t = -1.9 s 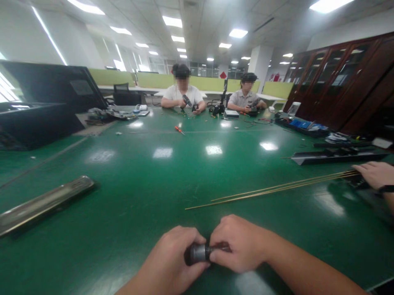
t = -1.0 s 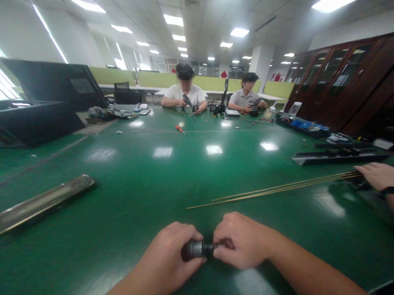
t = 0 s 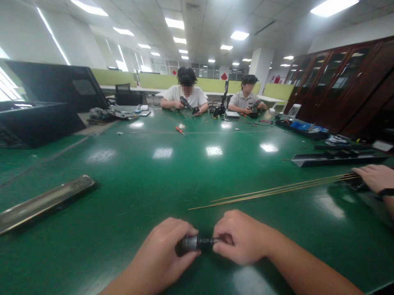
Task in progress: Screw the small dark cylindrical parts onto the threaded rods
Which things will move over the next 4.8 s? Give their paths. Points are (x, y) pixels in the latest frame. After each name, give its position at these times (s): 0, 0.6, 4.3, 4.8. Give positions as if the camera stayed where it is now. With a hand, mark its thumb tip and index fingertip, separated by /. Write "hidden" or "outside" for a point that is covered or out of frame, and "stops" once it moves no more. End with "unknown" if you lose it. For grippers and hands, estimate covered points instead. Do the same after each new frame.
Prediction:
left hand: (192, 249)/(196, 240) (190, 246)/(196, 231) unknown
right hand: (216, 251)/(221, 250) (218, 248)/(221, 246) (206, 276)/(200, 251) (207, 276)/(200, 250)

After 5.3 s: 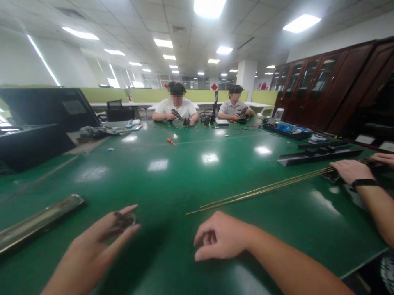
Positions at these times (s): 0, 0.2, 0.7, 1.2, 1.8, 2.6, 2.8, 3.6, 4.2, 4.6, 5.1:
dark cylindrical part with threaded rod: (125, 221) (176, 241) (178, 260) (185, 266) (188, 267) (187, 262) (187, 261) (186, 260) (186, 260) stops
left hand: (145, 230)/(145, 213) (180, 250)/(188, 235) (179, 266)/(190, 249) (185, 271)/(196, 257) (189, 270)/(195, 261) (188, 265)/(192, 258) (188, 266)/(192, 258) (188, 263)/(191, 255) (187, 262)/(190, 255) (186, 261)/(190, 254) (185, 259)/(188, 251)
right hand: (195, 267)/(195, 251) (204, 216)/(204, 235) (201, 224)/(204, 238) (197, 251)/(198, 257) (201, 277)/(198, 266) (199, 267)/(206, 268) (200, 268)/(208, 267) (200, 266)/(207, 265) (201, 266)/(208, 264) (201, 265)/(208, 263) (202, 263)/(210, 261)

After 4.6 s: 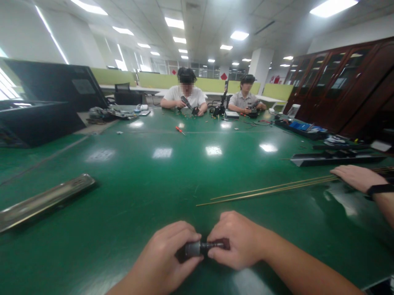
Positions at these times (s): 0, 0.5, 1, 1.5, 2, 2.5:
dark cylindrical part with threaded rod: (196, 249) (194, 247) (193, 246) (192, 243) (191, 241) (189, 239)
left hand: (197, 251)/(201, 244) (196, 249)/(200, 242) (194, 249)/(198, 240) (193, 247)/(197, 240) (191, 244)/(196, 236) (189, 244)/(194, 233)
right hand: (212, 256)/(218, 254) (213, 255)/(220, 253) (213, 253)/(220, 251) (212, 249)/(218, 249) stops

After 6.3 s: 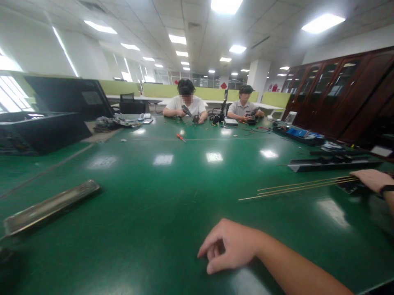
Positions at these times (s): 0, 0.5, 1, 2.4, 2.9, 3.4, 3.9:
dark cylindrical part with threaded rod: hidden hidden (118, 210) (196, 251) (196, 249) stops
right hand: (208, 289)/(197, 262) (208, 292)/(196, 264) (204, 268)/(197, 251) (208, 260)/(214, 260) (207, 255)/(216, 258) (205, 256)/(215, 257) (207, 252)/(216, 256)

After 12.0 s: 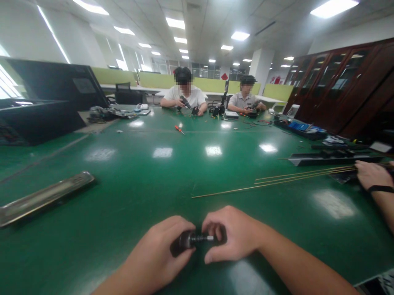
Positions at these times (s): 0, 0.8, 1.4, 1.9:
left hand: (187, 247)/(197, 234) (197, 252)/(205, 245) (195, 249)/(205, 238) (193, 246)/(204, 235)
right hand: (206, 271)/(204, 238) (204, 254)/(210, 254) (204, 250)/(212, 252) (206, 249)/(215, 250)

